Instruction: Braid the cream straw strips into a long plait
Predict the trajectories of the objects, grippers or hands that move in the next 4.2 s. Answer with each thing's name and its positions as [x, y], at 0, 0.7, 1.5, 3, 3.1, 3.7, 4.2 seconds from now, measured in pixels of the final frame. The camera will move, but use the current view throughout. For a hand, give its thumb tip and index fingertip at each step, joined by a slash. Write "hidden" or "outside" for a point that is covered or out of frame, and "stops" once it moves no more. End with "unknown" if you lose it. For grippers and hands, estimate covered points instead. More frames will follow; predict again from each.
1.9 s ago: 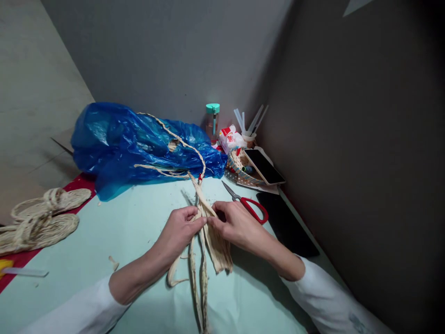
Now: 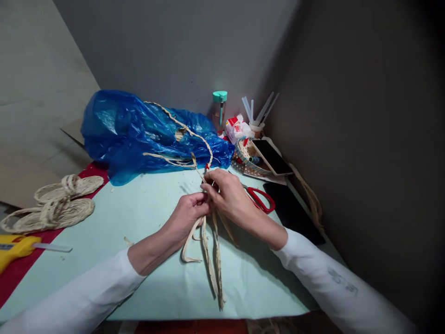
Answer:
thin cream straw strip: [222, 219] [246, 226] [261, 233] [202, 258] [183, 262] [163, 276] [164, 272]
left hand: [220, 207]/[215, 207] [219, 201]/[227, 200] [219, 204]/[220, 206] [217, 204]/[221, 213] [217, 205]/[222, 210] [214, 204]/[209, 218] [216, 201]/[206, 217]
right hand: [204, 184]/[203, 187] [235, 191]/[237, 207] [226, 196]/[230, 202] [221, 205]/[220, 211] [221, 206]/[218, 213] [216, 206]/[231, 220] [218, 206]/[225, 219]

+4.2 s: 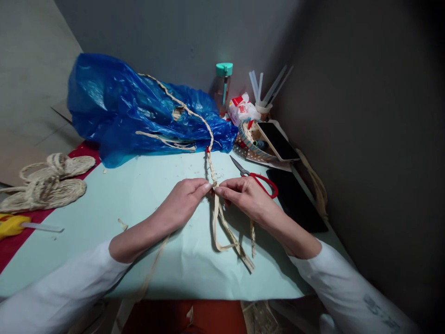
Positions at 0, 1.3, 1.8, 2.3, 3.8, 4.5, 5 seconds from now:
thin cream straw strip: [158, 255] [165, 241] [167, 239] [170, 240] [156, 221] [201, 187] [150, 204]
left hand: [214, 185]/[204, 201] [215, 193]/[221, 194] [216, 190]/[215, 194] [217, 193]/[219, 191] [204, 178]/[204, 187] [217, 194]/[214, 193] [186, 158]/[186, 153]
right hand: [217, 190]/[224, 204] [212, 205]/[213, 199] [227, 204]/[224, 203] [225, 197]/[228, 209] [219, 186]/[228, 200] [217, 187]/[223, 202] [217, 190]/[223, 203]

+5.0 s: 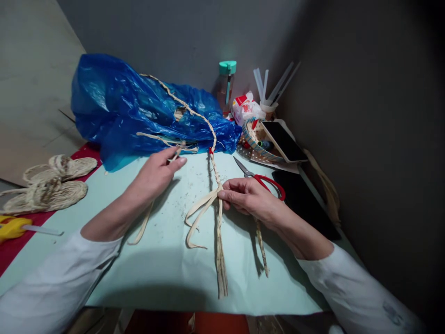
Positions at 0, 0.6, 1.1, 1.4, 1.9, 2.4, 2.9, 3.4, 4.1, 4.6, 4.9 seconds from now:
thin cream straw strip: [150, 208] [158, 192] stops
left hand: [188, 159]/[188, 154] [214, 191]/[212, 203] [215, 191]/[212, 202] [216, 191]/[211, 202] [214, 195]/[211, 212] [217, 196]/[207, 206] [219, 197]/[212, 210] [217, 197]/[213, 213] [212, 204]/[209, 217] [218, 191]/[212, 203] [218, 195]/[214, 201]
right hand: [221, 194]/[227, 208] [218, 196]/[223, 209] [217, 193]/[225, 210] [220, 195]/[227, 213] [217, 188]/[224, 206] [222, 196]/[229, 216] [214, 213]/[231, 229] [218, 193]/[225, 207] [217, 190]/[216, 210] [218, 188]/[214, 206] [217, 187]/[214, 207]

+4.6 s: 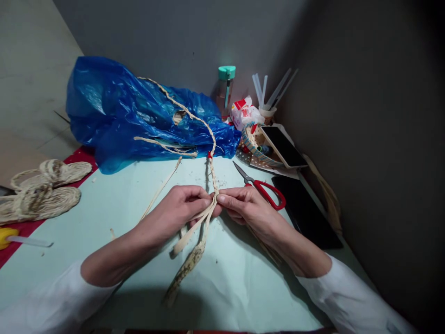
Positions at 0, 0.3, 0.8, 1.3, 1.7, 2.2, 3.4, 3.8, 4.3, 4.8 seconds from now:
left hand: [217, 199]/[211, 211] [217, 203]/[213, 209] [207, 204]/[206, 206] [215, 201]/[213, 207] [217, 201]/[215, 206] [221, 208]/[216, 209] [214, 198]/[216, 209] [215, 200]/[210, 217] [218, 201]/[219, 205] [209, 198]/[211, 199]
right hand: [218, 196]/[213, 215] [217, 195]/[213, 216] [214, 205]/[220, 217] [214, 206]/[217, 202] [219, 203]/[220, 209] [220, 201]/[221, 205] [222, 198]/[224, 205] [225, 198]/[228, 206] [219, 205]/[223, 214] [218, 206]/[225, 214]

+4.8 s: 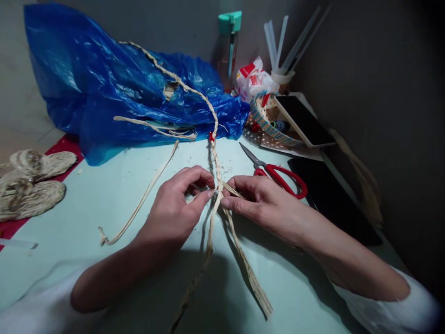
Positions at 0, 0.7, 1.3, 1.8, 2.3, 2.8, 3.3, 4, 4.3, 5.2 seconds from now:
cream straw plait with loose strands: [218, 167] [214, 164] [214, 163] [213, 165] [216, 165] [213, 166] [212, 165] [210, 163] stops
left hand: [211, 189]/[213, 190] [218, 190]/[216, 193] [218, 191]/[214, 186] [218, 195]/[215, 192] [222, 196]/[218, 187] [223, 201]/[214, 198] [217, 184]/[215, 190] [216, 184]/[212, 190] [215, 189]/[213, 191] [219, 186]/[215, 191]
right hand: [222, 199]/[231, 208] [222, 198]/[223, 200] [224, 196]/[225, 205] [223, 189]/[226, 201] [225, 198]/[228, 214] [220, 187]/[234, 212] [218, 191]/[221, 213] [216, 189]/[223, 216] [215, 192]/[228, 208] [225, 195]/[234, 211]

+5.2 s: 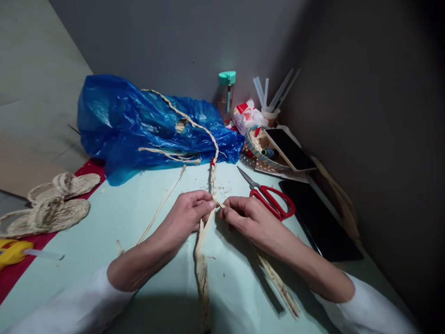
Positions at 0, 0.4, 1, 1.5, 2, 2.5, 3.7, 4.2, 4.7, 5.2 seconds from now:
left hand: [221, 205]/[217, 209] [221, 205]/[219, 218] [207, 189]/[209, 194] [220, 196]/[215, 199] [220, 201]/[216, 201] [217, 198]/[214, 196] [213, 205]/[216, 208] [215, 203]/[213, 209] [214, 201]/[216, 208] [217, 204]/[217, 203]
right hand: [225, 212]/[233, 226] [218, 199]/[223, 216] [222, 198]/[217, 210] [219, 204]/[218, 223] [229, 203]/[225, 211] [220, 199]/[217, 208] [221, 200]/[220, 216] [218, 204]/[223, 216] [222, 204]/[225, 224] [222, 212]/[219, 218]

